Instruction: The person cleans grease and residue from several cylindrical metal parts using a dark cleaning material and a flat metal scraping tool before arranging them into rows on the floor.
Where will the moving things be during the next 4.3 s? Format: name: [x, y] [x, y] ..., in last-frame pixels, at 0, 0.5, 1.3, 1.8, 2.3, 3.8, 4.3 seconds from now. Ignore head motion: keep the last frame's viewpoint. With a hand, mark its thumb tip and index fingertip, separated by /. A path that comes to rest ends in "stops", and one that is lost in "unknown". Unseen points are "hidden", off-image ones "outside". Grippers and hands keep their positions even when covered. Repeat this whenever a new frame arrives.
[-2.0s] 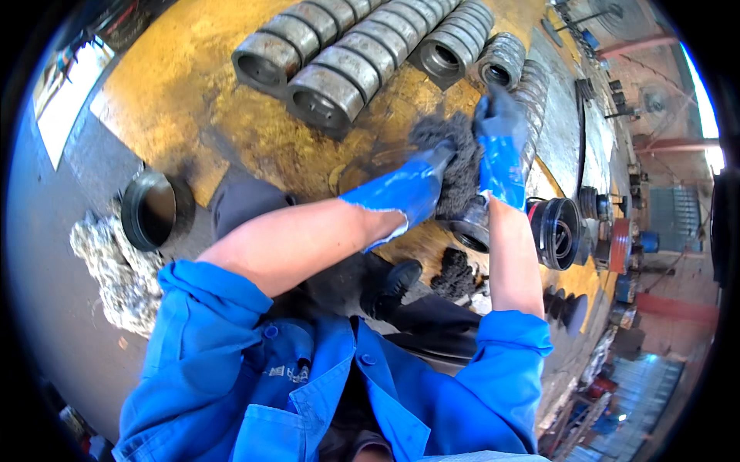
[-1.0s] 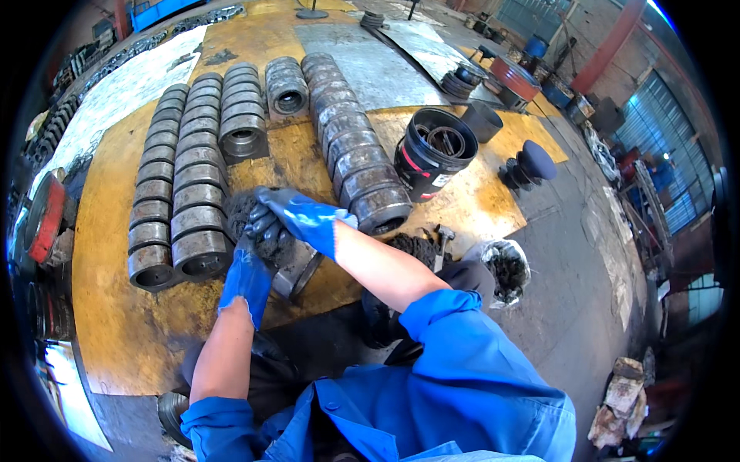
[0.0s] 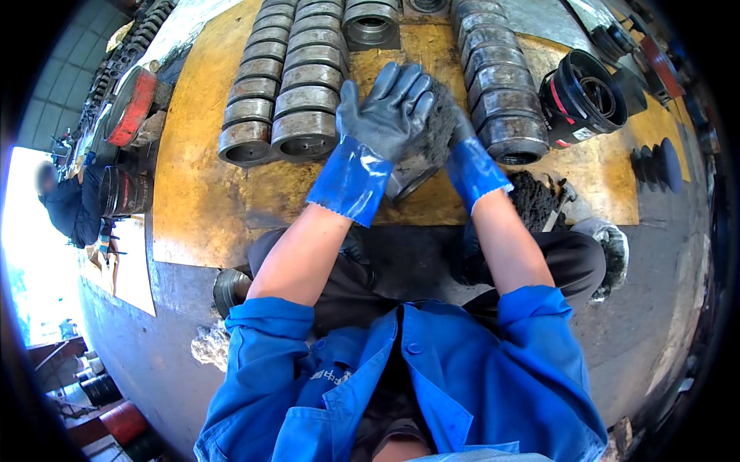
dark greasy wad of cleaning rag: [435, 125] [403, 171] [413, 122] [426, 145] [443, 163] [421, 186] [429, 184]
smooth steel cylindrical part with rust spots: [409, 174] [409, 174] [409, 174] [409, 174] [425, 159] [426, 157] [422, 163]
left hand: [344, 83]/[397, 65] [402, 100]/[379, 71] [405, 159]/[404, 152] [374, 135]/[367, 121] [399, 142]/[398, 136] [402, 140]/[400, 128] [400, 143]/[398, 135]
right hand: [438, 94]/[415, 87] [401, 137]/[383, 135] [423, 108]/[443, 89] [400, 164]/[411, 141] [439, 144]/[434, 138] [416, 187]/[411, 180] [410, 177]/[408, 167]

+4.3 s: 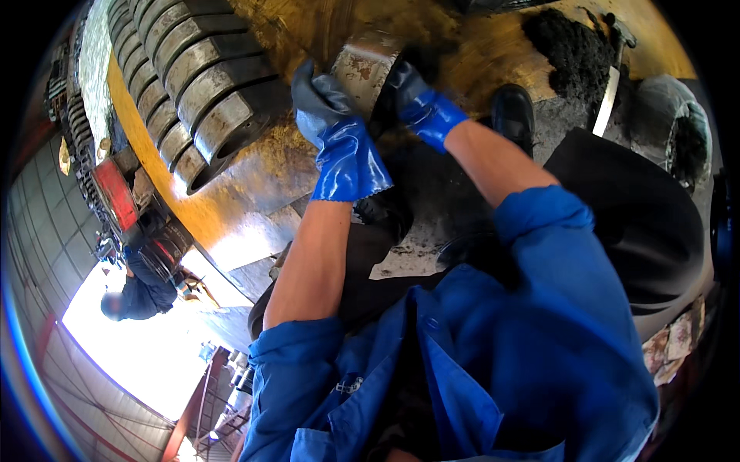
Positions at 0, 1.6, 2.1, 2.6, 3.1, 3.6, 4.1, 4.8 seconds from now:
dark greasy wad of cleaning rag: [407, 79] [384, 112] [426, 71] [397, 116] outside [366, 32] [372, 36] [381, 43]
smooth steel cylindrical part with rust spots: [368, 79] [362, 76] [368, 81] [361, 81] [334, 145] stops
left hand: [315, 78]/[308, 65] [310, 78]/[301, 66] [316, 77]/[304, 66] [315, 77]/[305, 67] [165, 159]/[146, 140] [168, 231]/[148, 214] [149, 242]/[135, 224] [138, 246]/[129, 230]
right hand: [377, 85]/[367, 74] [414, 115]/[408, 108] [441, 69]/[433, 64] [391, 106]/[380, 104] [387, 22]/[382, 16] [350, 141]/[333, 134] [360, 167]/[356, 159] [343, 118]/[327, 118]

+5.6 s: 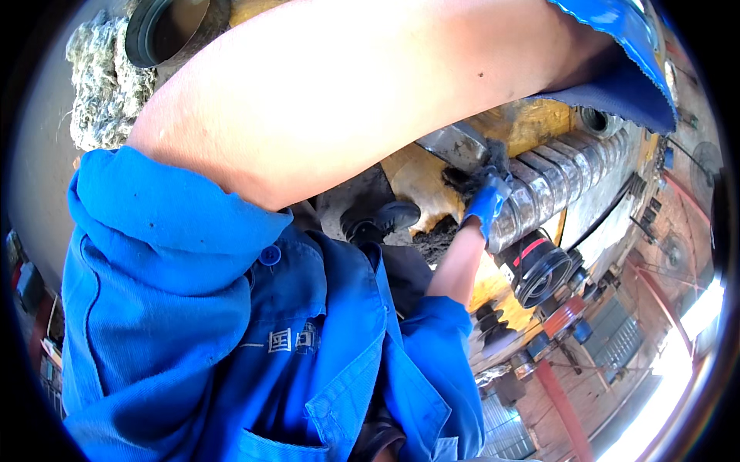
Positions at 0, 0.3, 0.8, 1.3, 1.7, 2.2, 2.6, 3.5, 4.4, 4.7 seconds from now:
dark greasy wad of cleaning rag: [480, 171] [471, 129] [479, 97] outside stops
smooth steel cylindrical part with rust spots: [453, 146] [453, 146] [453, 146] [453, 146] [438, 135] [435, 137] [430, 126] [458, 114] [428, 110] [490, 88]
left hand: [613, 61]/[608, 36] [620, 58]/[613, 34] [622, 23]/[612, 5] [651, 47]/[632, 13] [607, 52]/[596, 35] [471, 100]/[461, 69] [403, 113]/[408, 126] [426, 61]/[426, 73] [404, 89]/[400, 88] [464, 78]/[466, 68]
right hand: [488, 161]/[483, 156] [458, 138]/[463, 126] [516, 109]/[528, 91] [533, 128]/[538, 118] [472, 169]/[484, 156] [449, 157]/[461, 155] [442, 149]/[449, 151] [440, 137]/[443, 145] [413, 132]/[415, 139] [460, 106]/[460, 116]

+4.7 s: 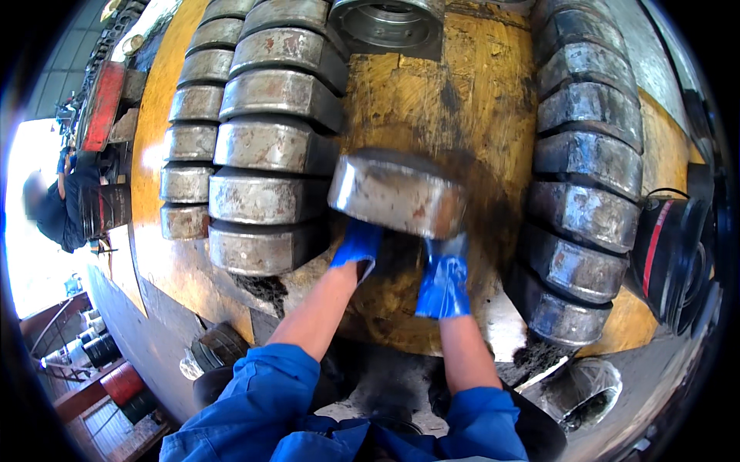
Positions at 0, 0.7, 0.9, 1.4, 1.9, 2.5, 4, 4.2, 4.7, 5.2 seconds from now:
smooth steel cylindrical part with rust spots: [399, 194] [381, 42] [379, 43] [397, 33] stops
left hand: [383, 208]/[379, 188] [383, 71]/[388, 79] [380, 70]/[389, 76] [382, 122]/[384, 129] outside outside stops
right hand: [424, 222]/[444, 217] [463, 52]/[476, 53] [579, 17]/[604, 13] [600, 52]/[625, 57] [596, 57]/[621, 58] [595, 60]/[619, 56] [511, 18]/[508, 15] [437, 26]/[434, 23] outside outside

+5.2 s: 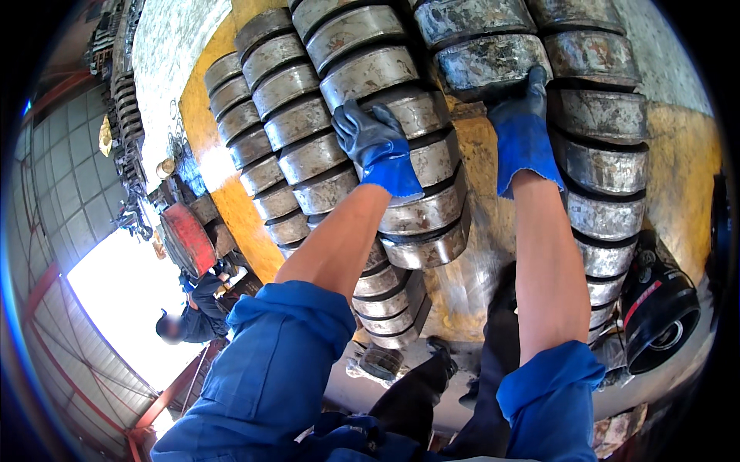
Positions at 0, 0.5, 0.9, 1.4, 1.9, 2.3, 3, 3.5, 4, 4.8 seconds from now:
grimy mottled steel cylindrical part: [491, 66] [492, 91] [509, 166] [506, 258] [505, 261] [510, 269] [510, 269] [510, 269] [508, 280] [489, 337]
left hand: [376, 107]/[350, 102] [375, 109]/[348, 103] [373, 108]/[347, 103] [374, 107]/[348, 102] [371, 105]/[346, 101] [370, 106]/[347, 103] [423, 215]/[393, 186] [463, 281]/[488, 269] [465, 282]/[490, 257] [462, 346]/[481, 333]
right hand: [539, 69]/[518, 63] [545, 96]/[523, 82] [552, 184]/[533, 169] [537, 281]/[522, 261] [531, 284]/[522, 277] [601, 255]/[625, 246] [601, 242]/[630, 237] [604, 233]/[634, 230] [604, 232]/[634, 229] [559, 338]/[587, 320]

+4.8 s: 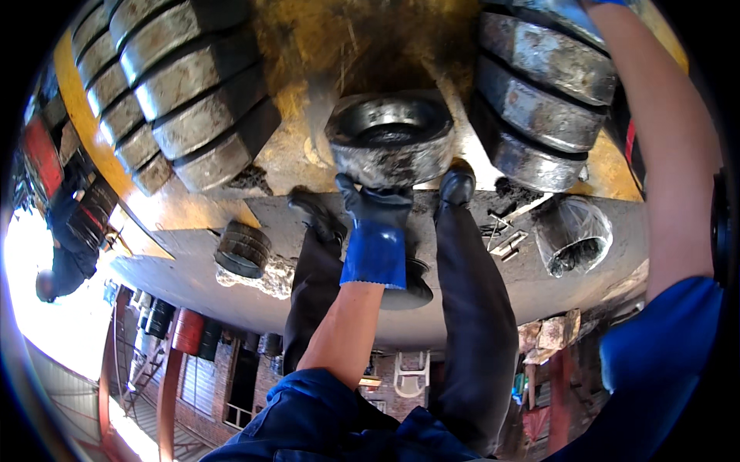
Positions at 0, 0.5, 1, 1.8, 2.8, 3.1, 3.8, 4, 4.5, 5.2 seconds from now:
grimy mottled steel cylindrical part: [391, 141] [389, 156] [389, 156] [389, 156] [389, 156] [389, 156] [389, 156] [389, 156] [391, 146] [363, 181]
left hand: [342, 178]/[373, 155] [417, 318]/[415, 312] [384, 352]/[382, 345] [345, 191]/[341, 181] [346, 185]/[352, 179] [361, 192]/[365, 188] [339, 176]/[346, 171] [330, 167]/[338, 159] [306, 104]/[318, 81] [303, 160]/[324, 143]
right hand: [567, 80]/[600, 67] [477, 244]/[491, 199] [401, 324]/[404, 289] [389, 190]/[384, 169] [390, 196]/[383, 188] [393, 186]/[386, 180] [422, 174]/[405, 166] [464, 158]/[445, 146] [484, 88]/[461, 72] [449, 91]/[420, 84]

